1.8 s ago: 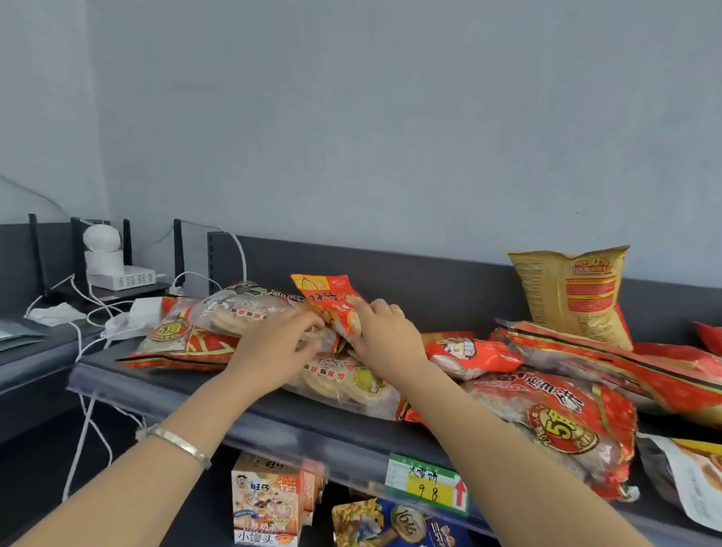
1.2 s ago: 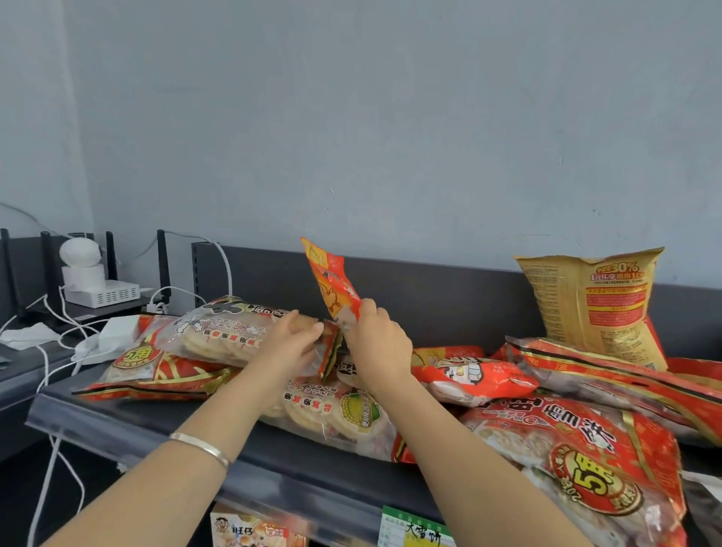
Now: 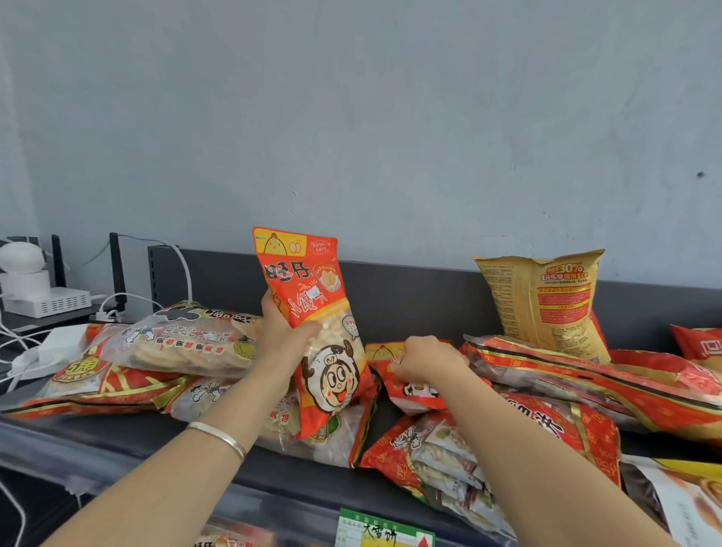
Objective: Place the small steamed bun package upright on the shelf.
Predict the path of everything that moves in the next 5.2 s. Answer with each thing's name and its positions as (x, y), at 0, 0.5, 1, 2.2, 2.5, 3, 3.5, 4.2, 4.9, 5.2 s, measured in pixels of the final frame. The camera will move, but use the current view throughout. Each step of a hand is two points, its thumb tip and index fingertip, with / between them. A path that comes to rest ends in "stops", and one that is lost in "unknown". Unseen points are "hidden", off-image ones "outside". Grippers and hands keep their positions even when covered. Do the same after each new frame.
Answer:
red small steamed bun pouch: (314, 329) (282, 317) (424, 312) outside outside outside outside outside outside outside
red small steamed bun pouch: (417, 378) (373, 307) (603, 324) hidden outside outside outside hidden hidden hidden
left hand: (321, 319)/(286, 287) (272, 289)/(255, 273) (418, 264)/(403, 249) outside outside outside outside outside outside outside
right hand: (397, 369)/(409, 367) (379, 320)/(382, 276) (577, 335)/(614, 273) unknown

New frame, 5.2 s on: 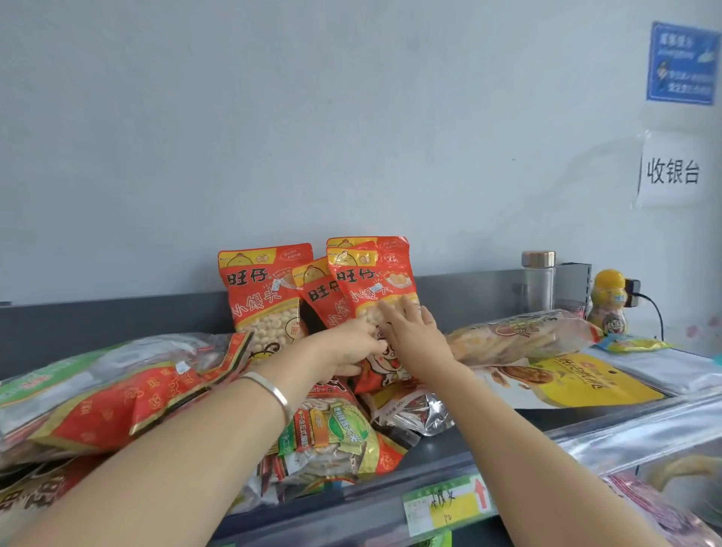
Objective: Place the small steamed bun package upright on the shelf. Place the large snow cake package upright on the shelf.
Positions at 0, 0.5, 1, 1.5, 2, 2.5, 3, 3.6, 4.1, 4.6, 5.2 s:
clear and gold large snow cake package: (522, 337) (522, 337) (506, 344) (509, 345) (518, 269) (363, 232) (87, 285) outside outside outside outside
left hand: (385, 342)/(377, 325) (386, 342)/(383, 315) (455, 355)/(454, 327) (440, 366)/(442, 341) (489, 302)/(453, 278) (353, 212)/(354, 224) outside outside outside outside outside
right hand: (383, 322)/(381, 298) (408, 334)/(410, 303) (509, 335)/(507, 309) (484, 360)/(463, 324) (542, 275)/(535, 251) (352, 257)/(349, 230) (87, 206)/(198, 194) outside outside outside outside

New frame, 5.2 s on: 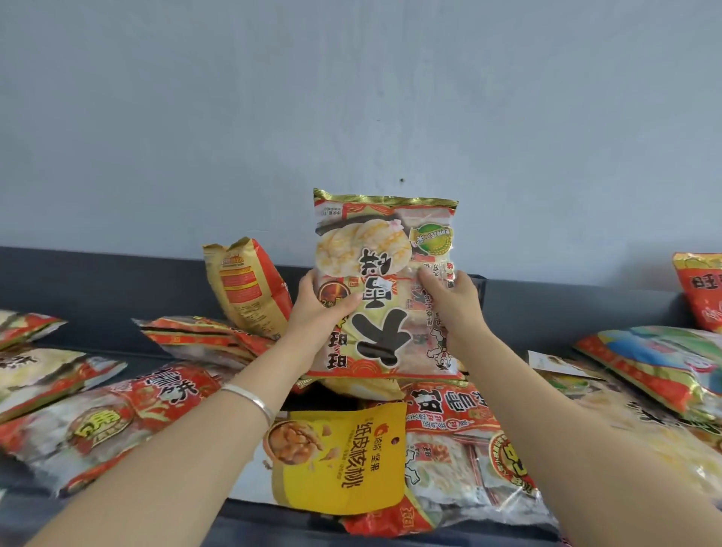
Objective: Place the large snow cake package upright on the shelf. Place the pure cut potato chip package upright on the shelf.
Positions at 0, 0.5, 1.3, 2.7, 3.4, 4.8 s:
clear and gold large snow cake package: (384, 286) (375, 303) (203, 303) (275, 282) (140, 328) (87, 352)
left hand: (363, 291)/(323, 268) (367, 309)/(318, 282) (159, 311)/(97, 255) (136, 332)/(117, 304) (56, 369)/(33, 325) (258, 335)/(275, 315)
right hand: (417, 268)/(427, 272) (424, 283)/(431, 291) (290, 291)/(306, 275) (271, 263)/(289, 291) (107, 341)/(140, 274) (320, 329)/(319, 308)

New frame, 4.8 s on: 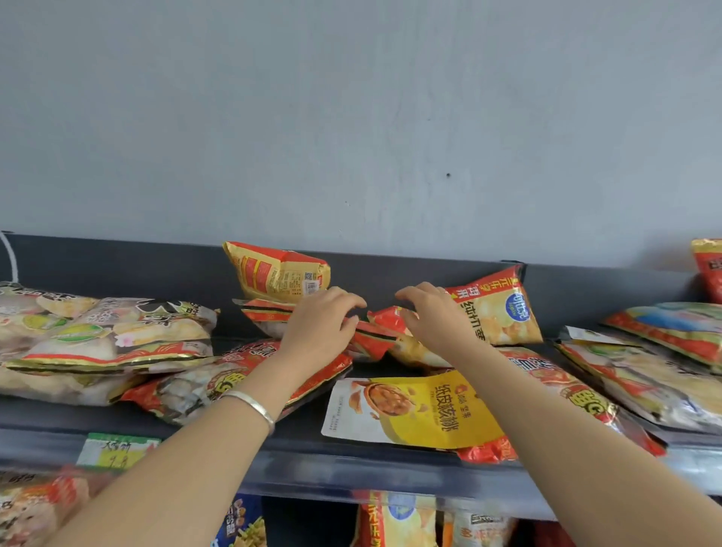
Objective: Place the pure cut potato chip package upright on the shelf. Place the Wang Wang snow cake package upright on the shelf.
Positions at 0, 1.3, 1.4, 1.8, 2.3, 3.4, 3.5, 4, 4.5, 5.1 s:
yellow and red potato chip bag: (408, 342) (422, 341) (422, 342) (431, 324) (463, 334) (640, 276) (638, 284) (633, 299) (640, 300) (640, 300)
yellow and red potato chip bag: (493, 311) (478, 317) (480, 316) (492, 313) (511, 315) (697, 244) (702, 274) outside outside outside
red Wang Wang snow cake package: (558, 404) (558, 404) (558, 404) (558, 404) (558, 404) (558, 404) (558, 404) (558, 404) (558, 404) (515, 407)
left hand: (358, 309)/(367, 294) (421, 309)/(385, 307) (422, 313)/(387, 307) (424, 303)/(406, 279) (450, 318)/(424, 311) (633, 264)/(606, 246) (623, 268)/(601, 250) (609, 295)/(591, 288) (546, 310)/(541, 312) (461, 359)/(432, 340)
right hand: (403, 305)/(396, 288) (474, 335)/(468, 291) (476, 335)/(470, 288) (481, 317)/(487, 287) (503, 319)/(516, 297) outside outside outside/(694, 261) (578, 316)/(552, 308) (486, 351)/(501, 335)

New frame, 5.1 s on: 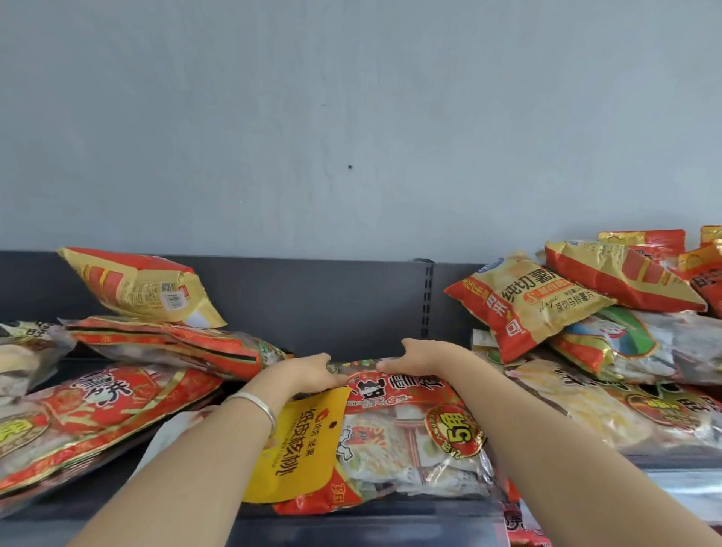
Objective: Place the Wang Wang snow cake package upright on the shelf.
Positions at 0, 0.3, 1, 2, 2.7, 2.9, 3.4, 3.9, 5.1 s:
red Wang Wang snow cake package: (395, 429) (378, 416) (403, 319) (104, 324) outside outside outside outside (66, 299)
left hand: (349, 373)/(327, 351) (334, 352)/(323, 321) (373, 303)/(353, 301) outside outside outside outside outside outside
right hand: (375, 364)/(402, 342) (387, 348)/(403, 333) (473, 264)/(479, 244) (151, 271)/(246, 247) outside outside outside outside/(3, 233) (30, 311)/(60, 313)

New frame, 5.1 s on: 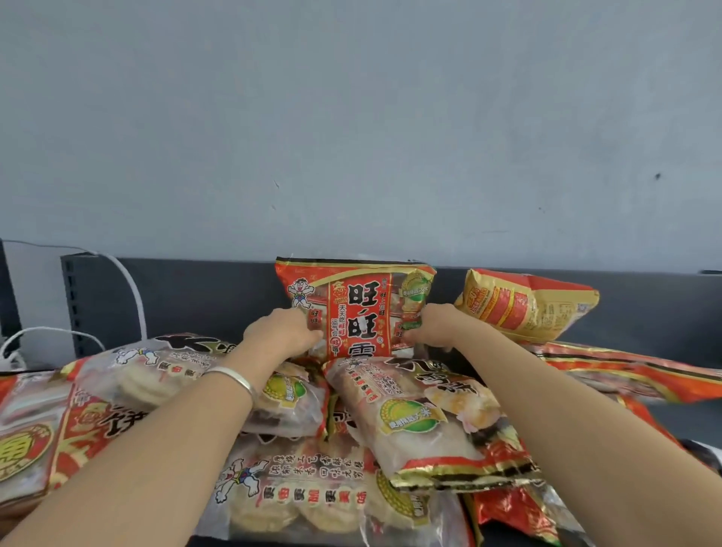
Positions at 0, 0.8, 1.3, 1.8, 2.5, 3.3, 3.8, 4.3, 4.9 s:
clear and gold large snow cake package: (426, 420) (456, 422) (449, 413) (427, 367) outside outside (700, 326) outside outside
red Wang Wang snow cake package: (355, 314) (342, 320) stops
left hand: (323, 329)/(304, 332) (422, 381)/(370, 367) (420, 391)/(368, 342) (393, 370)/(315, 296) outside/(659, 204) (719, 327)/(655, 300) (684, 342)/(623, 305) (719, 332)/(665, 297) outside
right hand: (401, 331)/(412, 332) (445, 377)/(454, 376) (454, 365)/(455, 372) (454, 326)/(458, 328) outside outside (719, 334)/outside outside outside

